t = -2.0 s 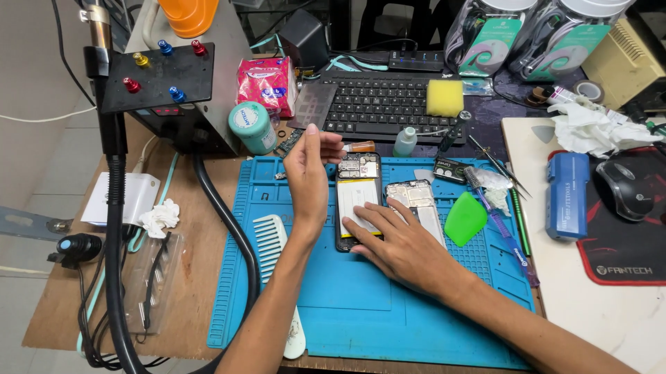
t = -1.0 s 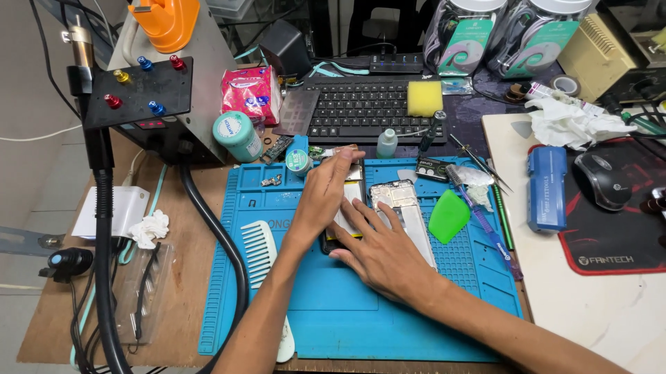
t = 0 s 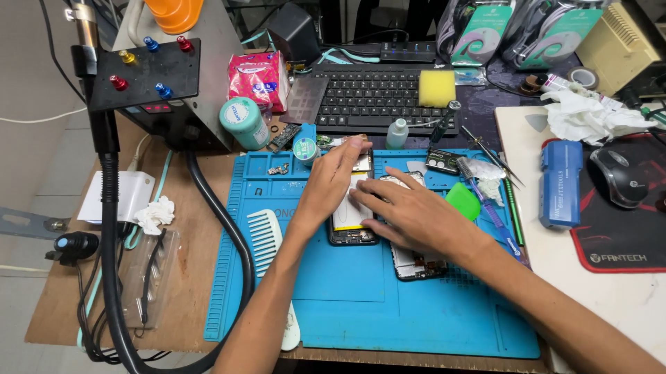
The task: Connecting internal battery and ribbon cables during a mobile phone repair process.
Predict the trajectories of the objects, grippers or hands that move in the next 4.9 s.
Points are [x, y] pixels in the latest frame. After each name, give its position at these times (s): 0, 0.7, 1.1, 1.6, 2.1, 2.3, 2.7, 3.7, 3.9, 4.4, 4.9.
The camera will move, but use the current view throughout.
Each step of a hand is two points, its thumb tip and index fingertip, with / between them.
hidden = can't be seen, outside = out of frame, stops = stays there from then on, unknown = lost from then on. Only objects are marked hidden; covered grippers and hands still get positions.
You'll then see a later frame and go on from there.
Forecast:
left hand: [358, 140]/[375, 142] [339, 130]/[368, 138] [336, 129]/[368, 139] [343, 132]/[371, 140] [345, 132]/[370, 140] [348, 132]/[371, 140] [355, 159]/[383, 141] [393, 177]/[395, 167] [372, 162]/[367, 153] [376, 172]/[346, 146] [378, 169]/[342, 141]
right hand: [362, 223]/[355, 198] [361, 233]/[332, 211] [362, 231]/[350, 226] [347, 229]/[336, 213] [343, 235]/[332, 211] [352, 235]/[336, 208] [450, 172]/[422, 161] [421, 194]/[415, 175] [420, 195]/[413, 175] stops

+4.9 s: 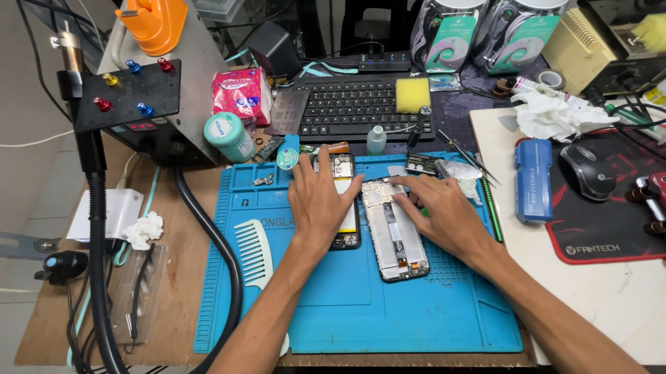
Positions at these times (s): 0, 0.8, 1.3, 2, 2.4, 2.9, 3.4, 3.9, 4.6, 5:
opened phone body with white battery: [337, 202] [339, 210] [340, 195] [336, 178] [324, 253] [319, 255] [339, 234] [343, 204] [340, 195] [336, 192]
pale green dropper bottle: [376, 141] [376, 141] [376, 141] [376, 141] [376, 141] [376, 141] [376, 141] [376, 141] [372, 141] [362, 147]
amber dropper bottle with white tip: [335, 149] [335, 149] [335, 149] [335, 149] [335, 149] [338, 148] [342, 147] [351, 132] stops
left hand: [359, 175]/[324, 149] [358, 183]/[333, 157] [361, 168]/[336, 145] [358, 147]/[329, 116] [347, 223]/[318, 190] [340, 224]/[313, 193] [361, 206]/[335, 175] [365, 177]/[341, 153] [364, 161]/[331, 142] [369, 153]/[355, 122]
right hand: [395, 199]/[388, 182] [395, 197]/[390, 183] [397, 198]/[390, 183] [400, 198]/[392, 185] [370, 186]/[363, 181] [331, 150]/[324, 149] [348, 142]/[346, 135] [368, 125]/[352, 105] [378, 138]/[373, 127] [368, 140]/[366, 133]

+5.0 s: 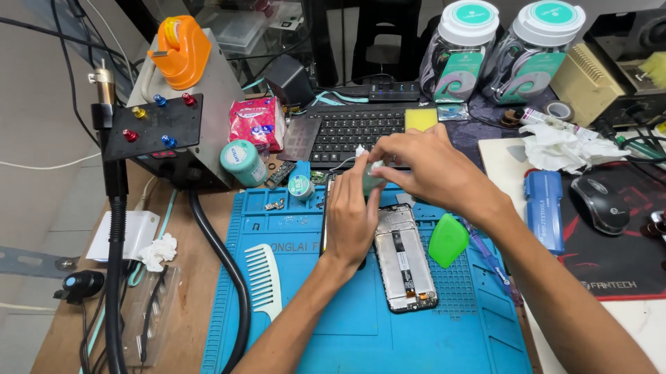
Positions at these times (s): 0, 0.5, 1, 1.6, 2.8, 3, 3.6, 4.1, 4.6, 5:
pale green dropper bottle: [371, 179] [363, 184] [369, 187] [384, 195] [379, 192] [376, 190] [385, 162] [393, 165] [387, 189] [387, 189]
amber dropper bottle with white tip: [360, 157] [360, 157] [360, 157] [360, 157] [360, 157] [360, 157] [360, 157] [360, 157] [351, 152] [340, 161]
left hand: [378, 184]/[366, 154] [375, 185]/[360, 156] [380, 187]/[368, 160] [395, 198]/[388, 168] [385, 196]/[382, 167] [382, 195]/[379, 167] [378, 179]/[351, 145] [383, 180]/[376, 158] [370, 169]/[366, 149] [350, 168]/[351, 169]
right hand: [378, 173]/[376, 165] [399, 158]/[399, 161] [407, 165]/[400, 155] [403, 158]/[390, 139] [394, 162]/[386, 153] [393, 161]/[384, 154] [396, 141]/[387, 129] [399, 148]/[390, 141] [392, 139]/[389, 122] [378, 173]/[374, 171]

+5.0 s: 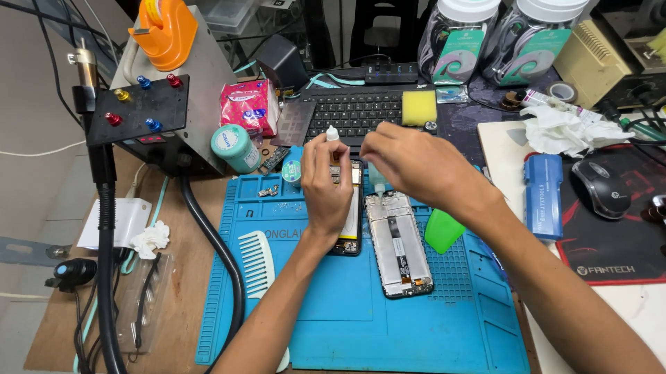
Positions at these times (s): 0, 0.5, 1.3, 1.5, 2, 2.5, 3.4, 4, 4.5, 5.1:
pale green dropper bottle: [377, 175] [378, 169] [452, 102] [479, 118] [468, 133] hidden hidden hidden [481, 126] [481, 126]
amber dropper bottle with white tip: [333, 144] [328, 146] [359, 160] [383, 173] [399, 179] [385, 167] [382, 171] [374, 179] stops
left hand: [344, 152]/[345, 153] [339, 153]/[340, 156] [369, 168]/[367, 161] [391, 182]/[383, 164] [399, 190]/[412, 172] [383, 180]/[376, 144] [380, 182]/[384, 145] [380, 183]/[379, 155] stops
right hand: [372, 157]/[368, 155] [393, 197]/[378, 191] [463, 89]/[474, 82] [488, 107]/[487, 103] [468, 125]/[474, 120] [418, 128]/[419, 113] [413, 136]/[406, 140] [387, 150]/[385, 146] [385, 147]/[383, 150] [380, 151]/[379, 156]

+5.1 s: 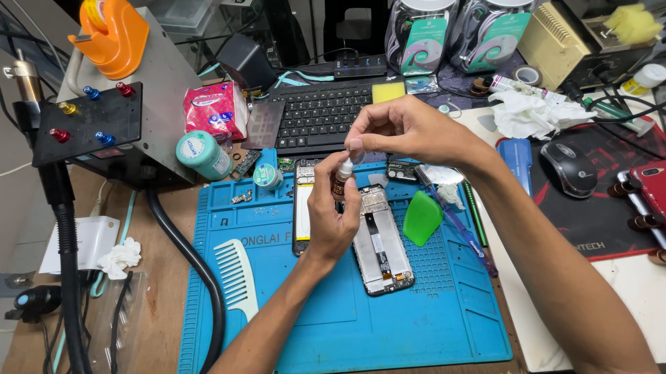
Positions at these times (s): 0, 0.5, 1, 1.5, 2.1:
amber dropper bottle with white tip: [341, 179] [335, 177] [350, 181] [459, 125] [452, 135]
left hand: [349, 181]/[348, 151] [341, 179]/[339, 151] [359, 185]/[342, 151] [390, 193]/[385, 163] [401, 204]/[401, 196]
right hand: [346, 148]/[347, 153] [340, 150]/[340, 151] [355, 160]/[353, 158] [469, 107]/[472, 110] [459, 129]/[462, 126]

